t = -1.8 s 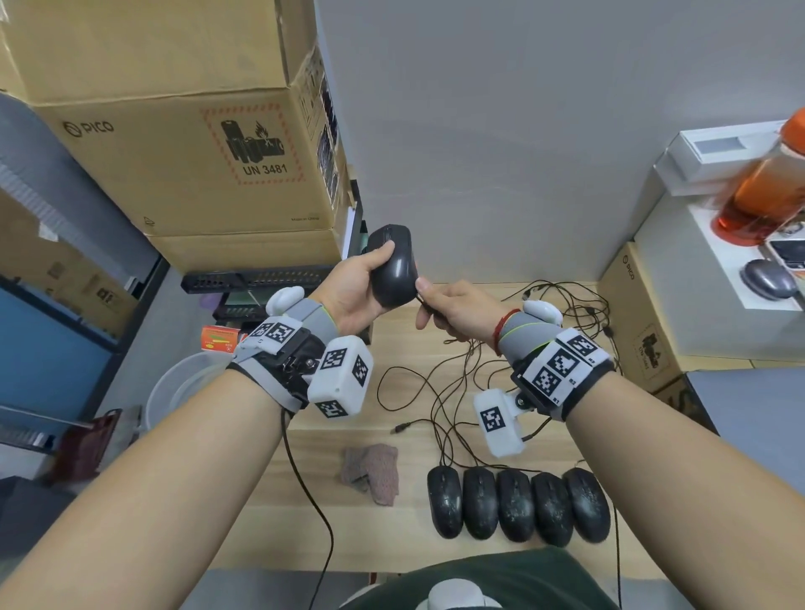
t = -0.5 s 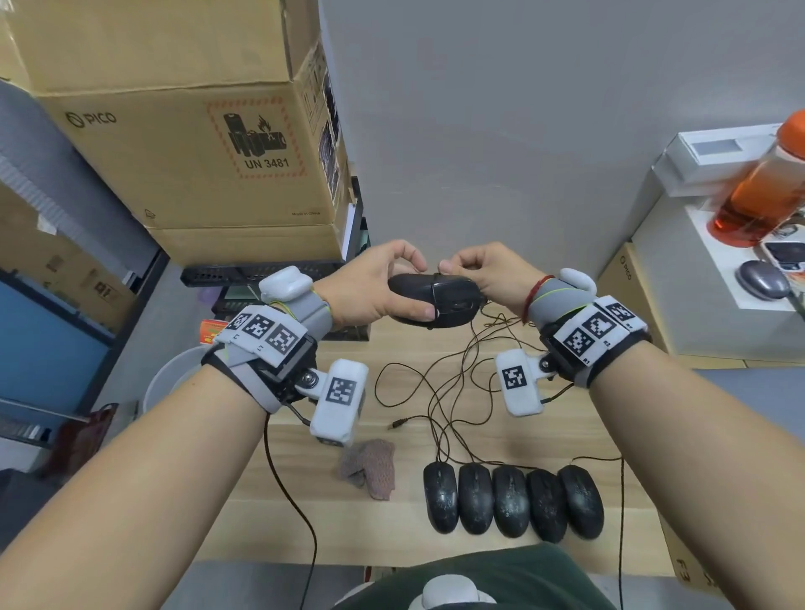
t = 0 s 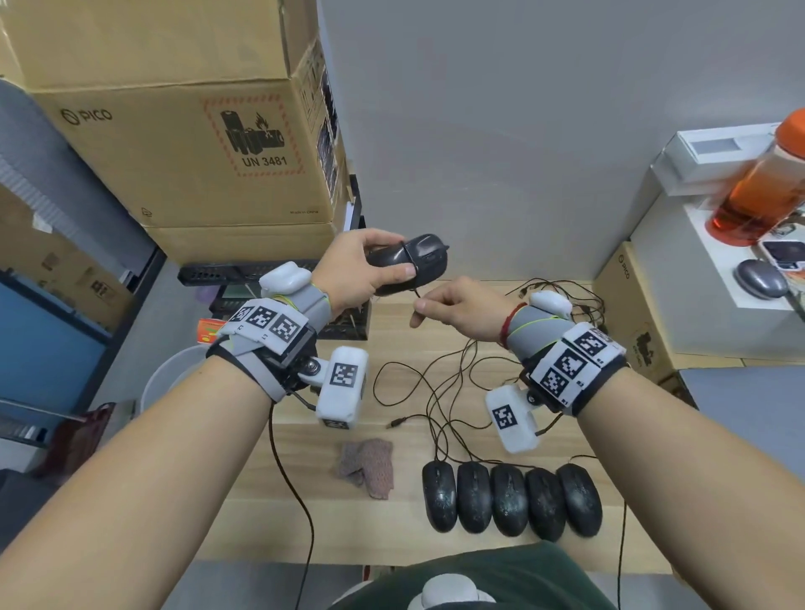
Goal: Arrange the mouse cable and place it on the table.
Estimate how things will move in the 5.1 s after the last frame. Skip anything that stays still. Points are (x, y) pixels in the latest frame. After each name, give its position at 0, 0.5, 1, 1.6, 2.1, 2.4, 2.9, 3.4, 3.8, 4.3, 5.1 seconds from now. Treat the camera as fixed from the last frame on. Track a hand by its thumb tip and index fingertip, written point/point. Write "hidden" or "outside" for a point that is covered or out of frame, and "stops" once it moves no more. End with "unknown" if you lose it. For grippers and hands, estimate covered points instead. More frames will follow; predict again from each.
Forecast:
black wired mouse: (410, 263) (424, 310) (426, 256) (429, 300) (413, 243) (408, 282) (438, 254) (402, 278) (440, 273) (395, 259) (411, 230)
left hand: (411, 272)/(404, 241) (419, 319)/(423, 285) (425, 272)/(402, 229) (421, 314)/(416, 264) (409, 262)/(380, 222) (412, 297)/(390, 252) (419, 274)/(397, 227) (407, 294)/(382, 246) (418, 289)/(407, 237) (396, 274)/(369, 236) (404, 249)/(370, 217)
right hand: (415, 302)/(416, 324) (424, 276)/(439, 279) (424, 289)/(414, 306) (430, 247)/(444, 258) (424, 287)/(420, 305) (417, 272)/(421, 286) (456, 270)/(462, 280) (412, 263)/(416, 283) (449, 258)/(455, 271) (404, 294)/(407, 313) (425, 285)/(426, 310)

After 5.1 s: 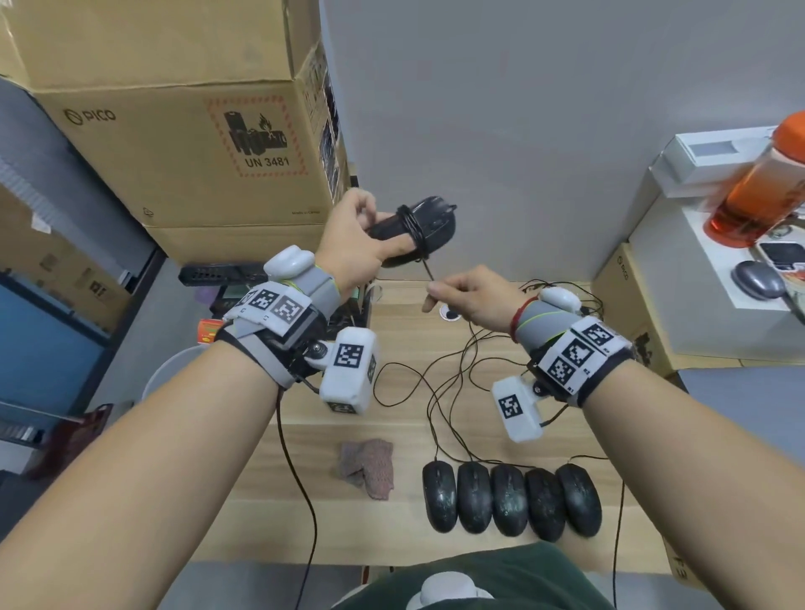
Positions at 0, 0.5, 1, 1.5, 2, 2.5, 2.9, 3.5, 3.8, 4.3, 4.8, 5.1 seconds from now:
black wired mouse: (414, 230) (416, 277) (411, 271) (423, 260) (424, 257) (433, 246) (433, 265) (433, 257) (427, 264) (428, 262) (436, 287) (427, 282)
left hand: (407, 249)/(374, 217) (418, 292)/(412, 250) (418, 265)/(421, 257) (424, 263)/(427, 238) (435, 261)/(422, 241) (437, 261)/(423, 242) (440, 269)/(447, 253) (429, 259)/(434, 249) (429, 260)/(433, 250) (432, 263)/(426, 247) (452, 326)/(435, 261) (450, 316)/(428, 263)
right hand: (428, 285)/(428, 309) (427, 257)/(433, 262) (424, 271)/(436, 252) (420, 278)/(439, 265) (422, 279)/(442, 264) (428, 278)/(451, 261) (428, 284)/(453, 269) (436, 267)/(452, 256) (437, 284)/(447, 257) (432, 273)/(451, 243) (434, 272)/(440, 261) (434, 303)/(441, 260)

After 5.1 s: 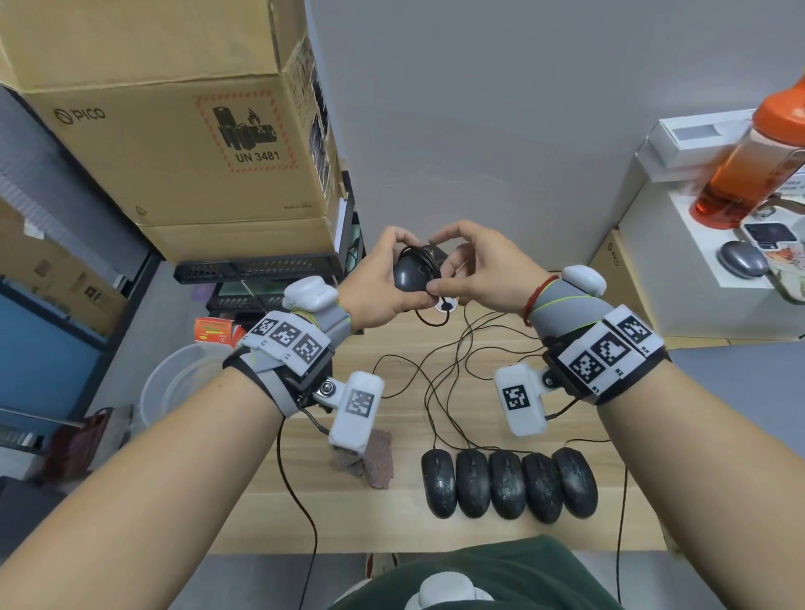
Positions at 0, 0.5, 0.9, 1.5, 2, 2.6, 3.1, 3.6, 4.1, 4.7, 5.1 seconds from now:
black wired mouse: (418, 269) (427, 279) (424, 281) (434, 287) (445, 300) (452, 300) (424, 280) (408, 288) (383, 325) (390, 330) (383, 321)
left hand: (441, 301)/(418, 251) (443, 307)/(422, 259) (431, 304)/(420, 260) (436, 314)/(432, 267) (432, 331)/(440, 284) (472, 311)/(454, 298) (441, 275)/(425, 265) (391, 268)/(408, 277) (367, 308)/(382, 317) (359, 354)/(356, 354) (363, 384)/(354, 357)
right hand: (424, 289)/(430, 248) (439, 254)/(431, 257) (444, 275)/(445, 263) (468, 258)/(467, 250) (454, 253)/(456, 258) (446, 251)/(453, 261) (446, 247)/(444, 276) (412, 280)/(415, 274) (378, 333)/(389, 308) (381, 334)/(398, 319) (374, 327)/(391, 314)

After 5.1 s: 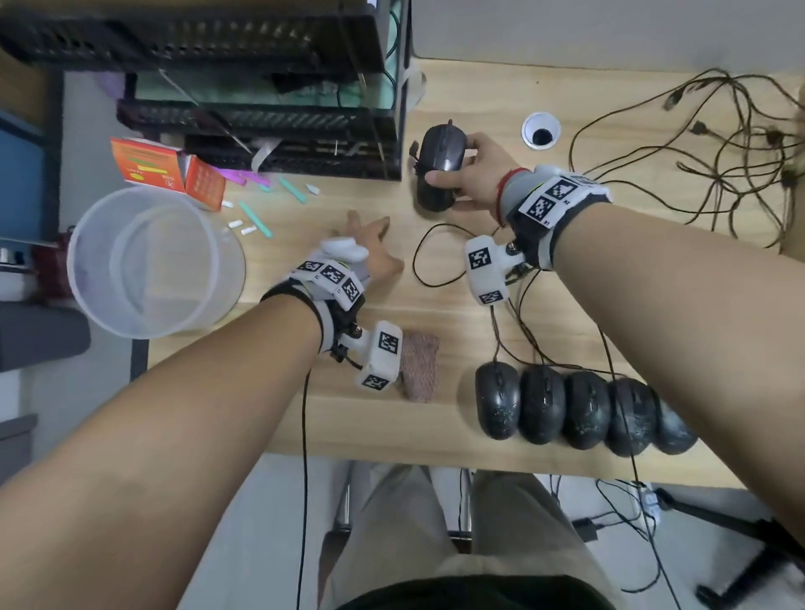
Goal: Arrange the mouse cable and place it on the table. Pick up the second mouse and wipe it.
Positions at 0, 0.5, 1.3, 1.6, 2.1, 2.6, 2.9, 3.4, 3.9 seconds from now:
black wired mouse: (497, 400) (497, 400) (497, 400) (497, 400) (497, 400) (495, 395) (488, 392) (483, 392) (547, 382)
pinkish-brown cleaning cloth: (419, 365) (419, 365) (419, 365) (415, 362) (493, 364) (600, 346) (603, 354) (605, 362) (605, 346)
left hand: (401, 266)/(385, 219) (411, 271)/(385, 218) (390, 267)/(381, 245) (413, 354)/(398, 328) (481, 344)/(482, 352) (514, 393)/(481, 356) (520, 404)/(483, 355) (529, 412)/(472, 392) (602, 336)/(577, 349)
right hand: (425, 179)/(451, 151) (420, 179)/(435, 163) (458, 216)/(474, 203) (452, 275)/(460, 269) (494, 367)/(491, 340) (605, 352)/(610, 332) (608, 363)/(608, 338) (613, 372)/(609, 346) (600, 344)/(583, 329)

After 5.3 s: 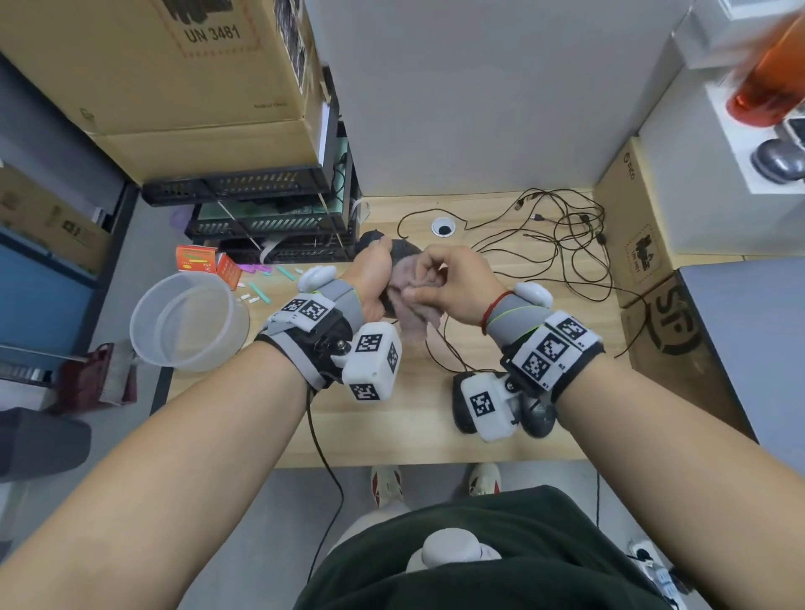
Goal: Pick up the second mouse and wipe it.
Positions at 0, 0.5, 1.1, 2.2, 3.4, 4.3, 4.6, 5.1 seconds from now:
black wired mouse: (396, 274) (396, 267) (404, 263) (397, 238) (405, 254) (422, 251) (402, 240) (405, 229)
pinkish-brown cleaning cloth: (414, 293) (421, 272) (433, 258) (416, 271) (420, 223) (447, 215) (433, 235) (444, 234)
left hand: (384, 239)/(413, 271) (388, 233)/(421, 251) (386, 225)/(419, 242) (371, 194)/(413, 212) (380, 163)/(451, 216) (408, 168)/(455, 246) (394, 158)/(448, 228) (393, 144)/(436, 214)
right hand: (403, 295)/(423, 281) (412, 265)/(429, 257) (419, 250)/(441, 242) (398, 289)/(413, 265) (408, 225)/(402, 201) (435, 201)/(439, 194) (428, 239)/(426, 211) (439, 233)/(439, 212)

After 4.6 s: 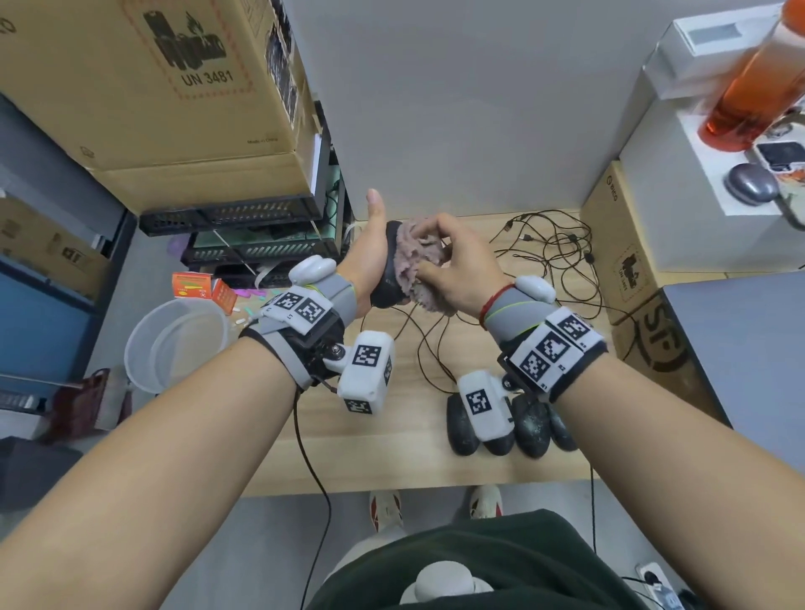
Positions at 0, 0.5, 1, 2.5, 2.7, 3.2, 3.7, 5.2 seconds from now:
black wired mouse: (390, 267) (394, 255) (403, 256) (405, 249) (398, 235) (398, 268) (392, 256) (401, 252)
pinkish-brown cleaning cloth: (419, 262) (430, 260) (446, 270) (426, 229) (415, 258) (416, 232) (403, 243) (440, 228)
left hand: (379, 190)/(434, 253) (378, 178)/(423, 241) (376, 178)/(434, 249) (385, 187)/(415, 222) (382, 182)/(411, 224) (382, 190)/(428, 233) (373, 194)/(409, 227) (401, 197)/(420, 225)
right hand: (414, 266)/(412, 240) (425, 259)/(425, 239) (440, 264)/(423, 245) (413, 239)/(411, 219) (400, 269)/(400, 248) (410, 237)/(403, 214) (398, 253)/(392, 230) (419, 221)/(435, 207)

